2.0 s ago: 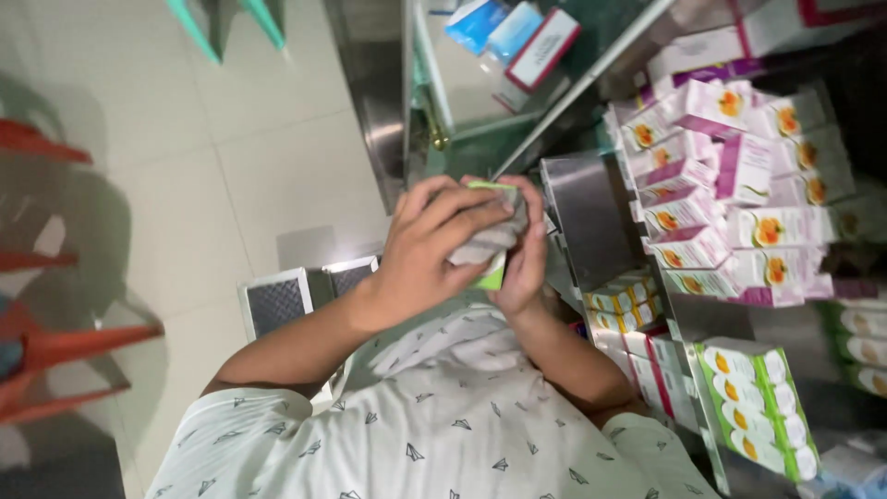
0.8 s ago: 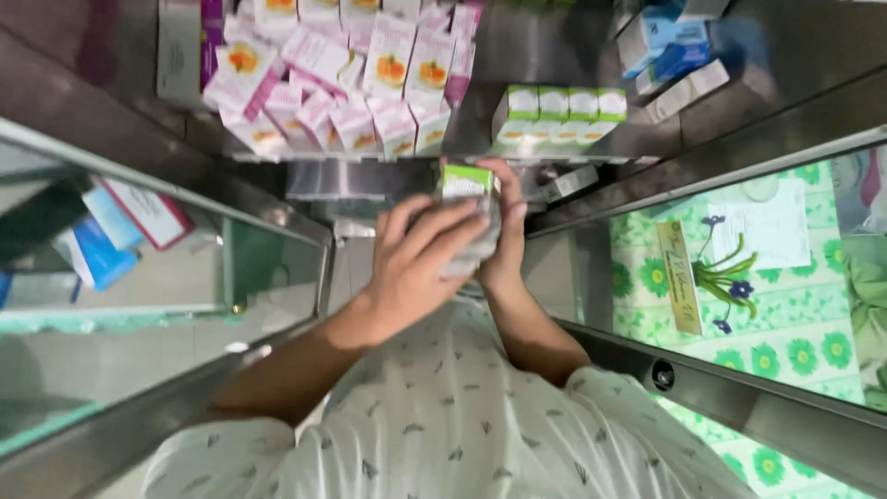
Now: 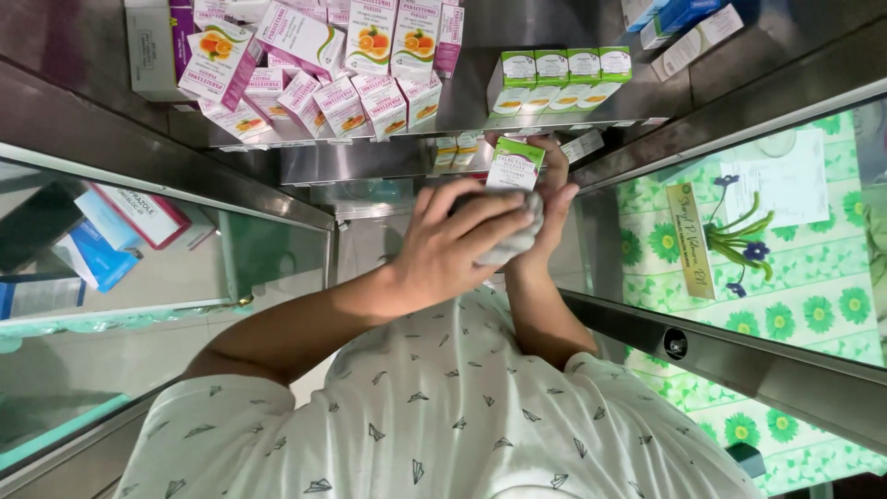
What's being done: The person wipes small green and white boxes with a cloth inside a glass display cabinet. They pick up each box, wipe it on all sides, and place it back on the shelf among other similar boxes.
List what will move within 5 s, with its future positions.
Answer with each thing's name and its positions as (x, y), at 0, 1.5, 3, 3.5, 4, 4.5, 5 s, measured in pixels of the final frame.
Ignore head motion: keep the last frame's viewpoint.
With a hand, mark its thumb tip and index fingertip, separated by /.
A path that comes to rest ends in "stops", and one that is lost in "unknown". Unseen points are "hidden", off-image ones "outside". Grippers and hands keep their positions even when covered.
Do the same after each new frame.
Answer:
grey cloth: (507, 230) (512, 227) (476, 243) (469, 236) (471, 213) (465, 242) (467, 191)
small green and white box: (511, 183) (513, 186) (481, 201) (470, 214) (473, 234) (488, 192) (472, 213)
left hand: (513, 242)/(533, 213) (504, 242)/(528, 216) (482, 259)/(491, 229) (467, 254)/(481, 222) (463, 226)/(482, 197) (468, 254)/(477, 225) (465, 205)/(482, 171)
right hand: (576, 187)/(534, 144) (540, 184)/(529, 136) (523, 187)/(493, 153) (522, 192)/(490, 160) (527, 199)/(499, 172) (505, 176)/(475, 158) (504, 168)/(458, 167)

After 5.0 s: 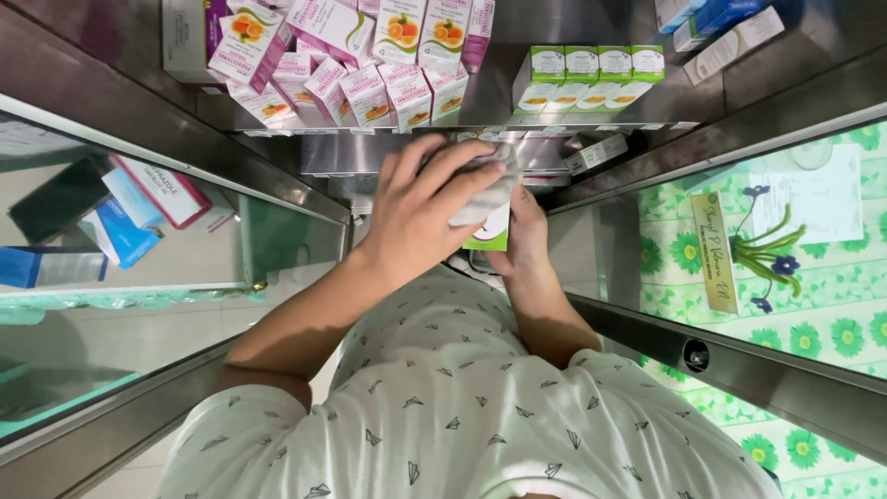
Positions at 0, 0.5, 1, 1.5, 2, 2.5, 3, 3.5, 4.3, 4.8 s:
grey cloth: (485, 187) (494, 198) (476, 207) (459, 233) (469, 233) (471, 207) (466, 196) (469, 173) (465, 170) (481, 194)
small green and white box: (489, 211) (498, 215) (479, 195) (463, 190) (476, 182) (476, 180) (471, 196) (471, 204) (481, 198) (502, 163)
left hand: (483, 202)/(500, 168) (489, 215)/(508, 185) (481, 225)/(494, 195) (467, 250)/(470, 224) (473, 245)/(482, 221) (476, 222)/(488, 190) (468, 204)/(483, 176) (469, 181)/(484, 154) (466, 178)/(482, 148) (520, 233)/(498, 153)
right hand: (522, 167)/(476, 165) (524, 180)/(485, 168) (510, 189)/(484, 185) (512, 175)/(456, 163) (511, 165)/(470, 166) (508, 173)/(470, 174) (502, 179)/(467, 171) (507, 166)/(466, 156) (511, 178)/(476, 160) (532, 154)/(503, 133)

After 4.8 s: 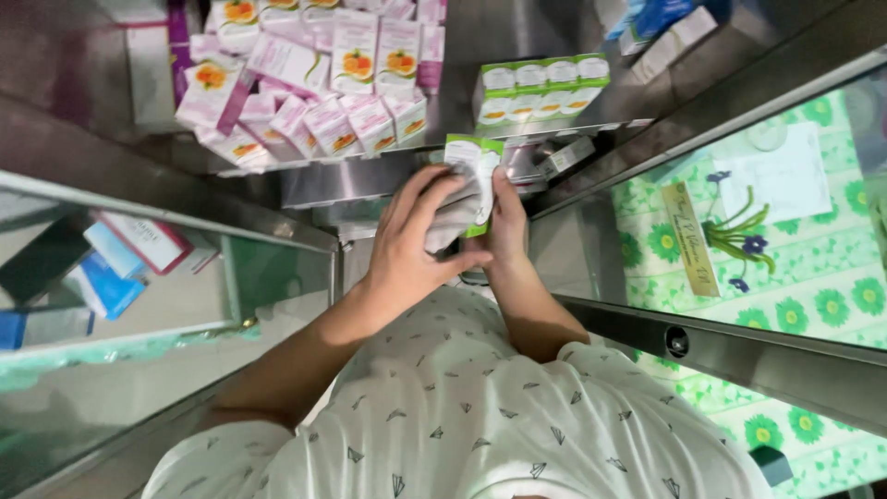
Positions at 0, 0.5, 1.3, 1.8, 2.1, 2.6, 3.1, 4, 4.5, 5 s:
grey cloth: (452, 215) (508, 176) (586, 139) (580, 141) (549, 146) (524, 148) (510, 151) (301, 100) outside outside
small green and white box: (474, 183) (590, 174) (643, 98) (642, 86) (638, 81) (624, 64) (619, 73) stops
small green and white box: (586, 82) (586, 82) (586, 82) (622, 57) (628, 46) (619, 30) stops
left hand: (493, 247)/(462, 176) (525, 186)/(517, 153) (605, 151)/(596, 115) (599, 151)/(590, 116) (567, 156)/(557, 120) (541, 156)/(528, 122) (529, 161)/(516, 127) (346, 122)/(280, 47) outside outside
right hand: (501, 171)/(473, 155) (573, 207)/(596, 189) (598, 135)/(629, 121) (599, 122)/(629, 109) (604, 116)/(625, 106) (591, 103)/(627, 81) (605, 106)/(644, 73) (428, 103)/(424, 52) outside outside

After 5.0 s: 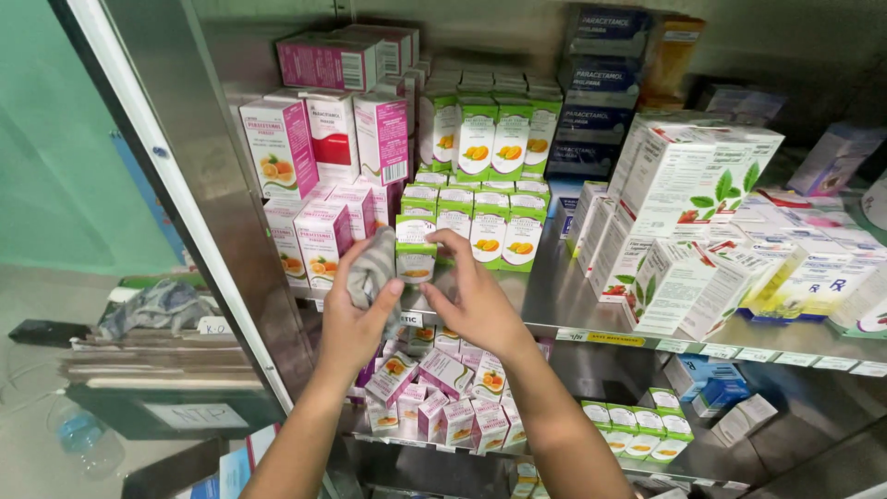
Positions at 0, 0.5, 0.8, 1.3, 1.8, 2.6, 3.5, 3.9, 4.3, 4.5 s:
grey cloth: (371, 272) (475, 382) (530, 433) (588, 464) (588, 473) (571, 456) (567, 457) (575, 475) (578, 491) (576, 451)
small green and white box: (416, 248) (523, 377) (553, 446) (580, 480) (576, 473) (592, 472) (592, 460) (588, 462) (594, 462) (589, 468)
left hand: (400, 282)/(371, 239) (499, 421)/(468, 351) (535, 449)/(515, 404) (596, 483)/(600, 447) (598, 492)/(609, 457) (582, 471)/(593, 445) (566, 471)/(588, 442) (570, 487)/(593, 459) outside/(596, 471) (578, 472)/(591, 432)
right hand: (422, 289)/(431, 235) (524, 405)/(531, 357) (573, 437)/(566, 397) (621, 462)/(584, 434) (620, 459)/(581, 436) (642, 452)/(592, 419) (646, 447)/(594, 414) (643, 446)/(591, 415) (647, 444)/(600, 416) (633, 443)/(586, 421)

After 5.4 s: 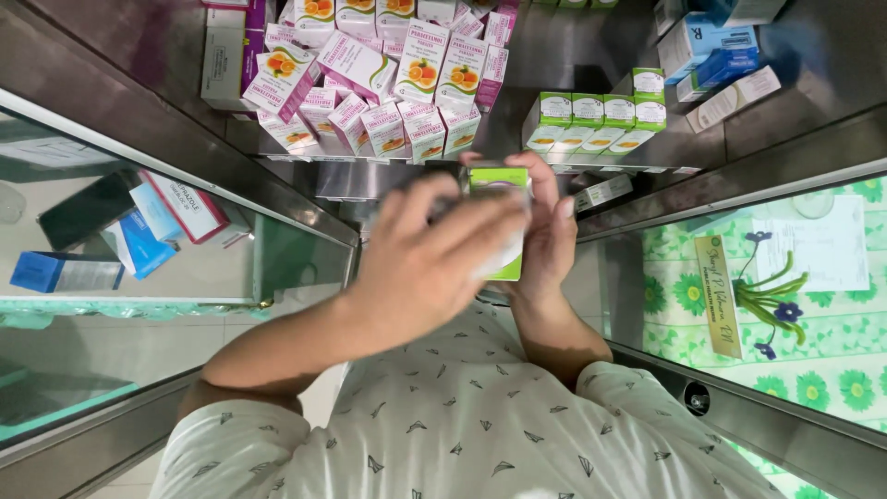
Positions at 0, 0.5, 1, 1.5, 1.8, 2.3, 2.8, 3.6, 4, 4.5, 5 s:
grey cloth: (492, 233) (497, 233) (494, 264) (498, 271) (489, 206) (485, 209) (489, 206) (470, 224) (488, 263) stops
small green and white box: (498, 223) (500, 227) (517, 217) (509, 229) (497, 239) (490, 234) (496, 231) (489, 227) (499, 219) stops
left hand: (491, 248)/(525, 214) (510, 247)/(529, 224) (504, 282)/(530, 256) (511, 288)/(531, 260) (495, 211)/(516, 182) (486, 220)/(516, 193) (486, 219)/(517, 195) (475, 232)/(506, 212) (483, 270)/(515, 261) stops
right hand: (567, 202)/(508, 169) (559, 205)/(514, 175) (579, 201)/(533, 170) (569, 214)/(531, 173) (553, 218)/(520, 178) (543, 215)/(513, 174) (558, 216)/(522, 170) (548, 224)/(510, 174) (555, 220)/(516, 176) (560, 213)/(524, 171) (559, 212)/(518, 171)

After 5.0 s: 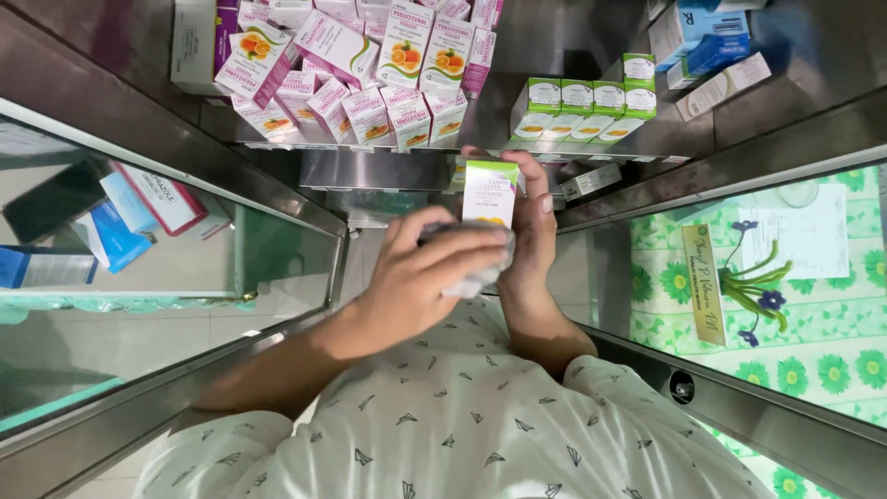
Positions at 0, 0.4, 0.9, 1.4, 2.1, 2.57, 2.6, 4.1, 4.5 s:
grey cloth: (475, 262) (489, 267) (488, 260) (476, 263) (472, 203) (479, 205) (477, 198) (478, 199) (474, 208)
small green and white box: (488, 211) (505, 208) (497, 210) (487, 212) (477, 227) (481, 226) (478, 228) (481, 224) (483, 215)
left hand: (470, 270)/(502, 258) (489, 274)/(524, 263) (482, 266)/(518, 247) (472, 268)/(504, 251) (461, 220)/(501, 189) (472, 224)/(508, 200) (472, 210)/(505, 184) (474, 208)/(506, 188) (469, 215)/(509, 193)
right hand: (549, 205)/(506, 160) (565, 202)/(524, 160) (556, 200)/(518, 161) (540, 206)/(506, 166) (532, 210)/(503, 173) (536, 210)/(504, 169) (535, 210)/(504, 170) (530, 208)/(510, 170) (531, 197)/(506, 154)

